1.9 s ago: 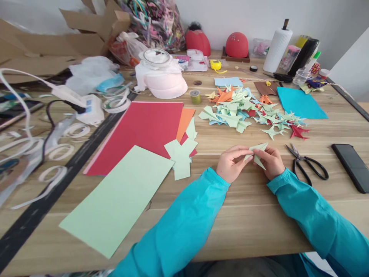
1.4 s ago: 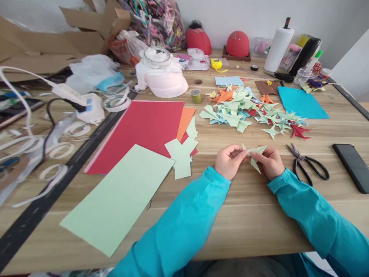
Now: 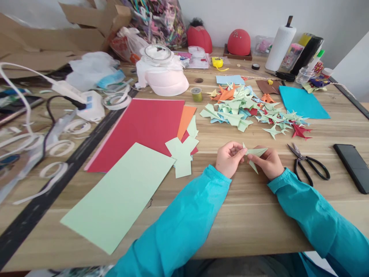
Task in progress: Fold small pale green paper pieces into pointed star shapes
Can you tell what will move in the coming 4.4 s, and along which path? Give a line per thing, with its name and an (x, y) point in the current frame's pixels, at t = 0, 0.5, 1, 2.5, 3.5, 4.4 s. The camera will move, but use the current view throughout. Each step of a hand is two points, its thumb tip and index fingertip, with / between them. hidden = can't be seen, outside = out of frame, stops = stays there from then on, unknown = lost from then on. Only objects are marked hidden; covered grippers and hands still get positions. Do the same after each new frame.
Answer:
left hand: (249, 149)/(244, 151) (252, 150)/(249, 154) (254, 153)/(251, 159) stops

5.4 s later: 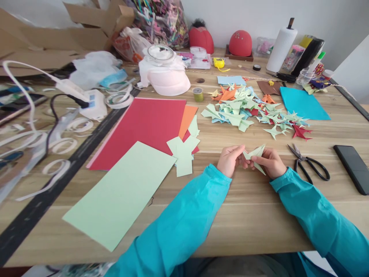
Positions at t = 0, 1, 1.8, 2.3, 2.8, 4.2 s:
pale green folded paper star: (255, 155) (247, 145) (247, 147) (246, 148) (250, 144) (243, 144)
left hand: (246, 144)/(249, 157) (253, 151)/(248, 146) (252, 152)/(247, 151) (249, 146)/(246, 152) (253, 154)/(253, 146) (249, 149)/(247, 142)
right hand: (251, 158)/(249, 160) (251, 150)/(250, 155) (251, 153)/(252, 160) (250, 154)/(252, 162) (253, 151)/(255, 158) (249, 157)/(251, 155)

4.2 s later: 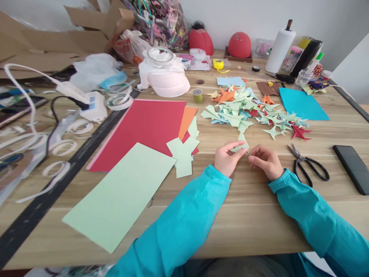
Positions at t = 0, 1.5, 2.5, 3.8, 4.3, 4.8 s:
left hand: (248, 149)/(246, 142) (247, 153)/(247, 143) (246, 152)/(251, 147) (251, 155)/(253, 151) (253, 153)/(237, 132) (253, 153)/(250, 150)
right hand: (248, 158)/(251, 156) (251, 151)/(250, 154) stops

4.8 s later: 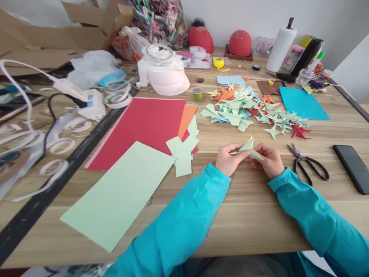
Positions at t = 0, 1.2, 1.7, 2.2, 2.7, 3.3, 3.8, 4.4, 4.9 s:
left hand: (254, 152)/(250, 149) (254, 153)/(250, 149) (254, 157)/(251, 152) (257, 155)/(252, 152) (258, 159)/(254, 150) (258, 159)/(252, 155) (254, 154)/(252, 153) (252, 152)/(248, 150) (253, 154)/(247, 150)
right hand: (250, 152)/(252, 155) (252, 151)/(253, 155) (251, 152)/(253, 156) (252, 152)/(253, 156) (253, 150)/(258, 157) (251, 152)/(256, 159) (251, 150)/(252, 157) (246, 157)/(251, 167) (244, 160)/(246, 164)

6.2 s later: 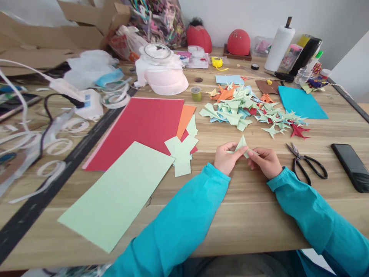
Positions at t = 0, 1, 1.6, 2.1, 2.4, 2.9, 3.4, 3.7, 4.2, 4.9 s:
pale green folded paper star: (242, 146) (243, 146) (246, 145) (253, 143) (254, 145) stops
left hand: (249, 147)/(246, 148) (249, 148)/(247, 147) (248, 147)/(244, 142) (245, 146)/(246, 145) (252, 155)/(247, 146) (252, 151)/(249, 148) (251, 149)/(250, 148) (252, 156)/(252, 145) (249, 154)/(255, 150) (249, 153)/(255, 151)
right hand: (248, 153)/(248, 162) (252, 149)/(251, 159) (252, 149)/(249, 150) (253, 146)/(252, 150) (250, 150)/(249, 151) (254, 147)/(251, 153) (254, 147)/(251, 153) (255, 145)/(252, 153) (255, 146)/(252, 153) (254, 148)/(252, 153)

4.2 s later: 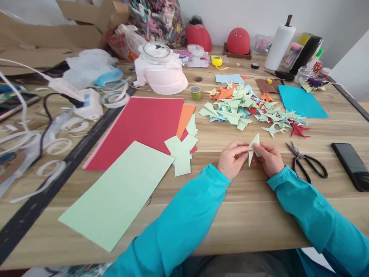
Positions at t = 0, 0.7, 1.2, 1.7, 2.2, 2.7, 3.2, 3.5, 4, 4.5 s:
left hand: (249, 153)/(255, 150) (248, 152)/(255, 151) (252, 154)/(246, 151) (248, 153)/(242, 150) (246, 142)/(245, 147) (250, 148)/(247, 152) (249, 146)/(247, 154) (251, 149)/(246, 154) (255, 155)/(252, 152) (254, 151)/(252, 155)
right hand: (255, 145)/(252, 152) (254, 147)/(252, 152) (250, 152)/(250, 157) (248, 155)/(249, 156) (248, 154)/(249, 156) (250, 152)/(249, 157) (248, 155)/(248, 159) (247, 155)/(248, 158) (251, 151)/(250, 156) (251, 150)/(250, 154)

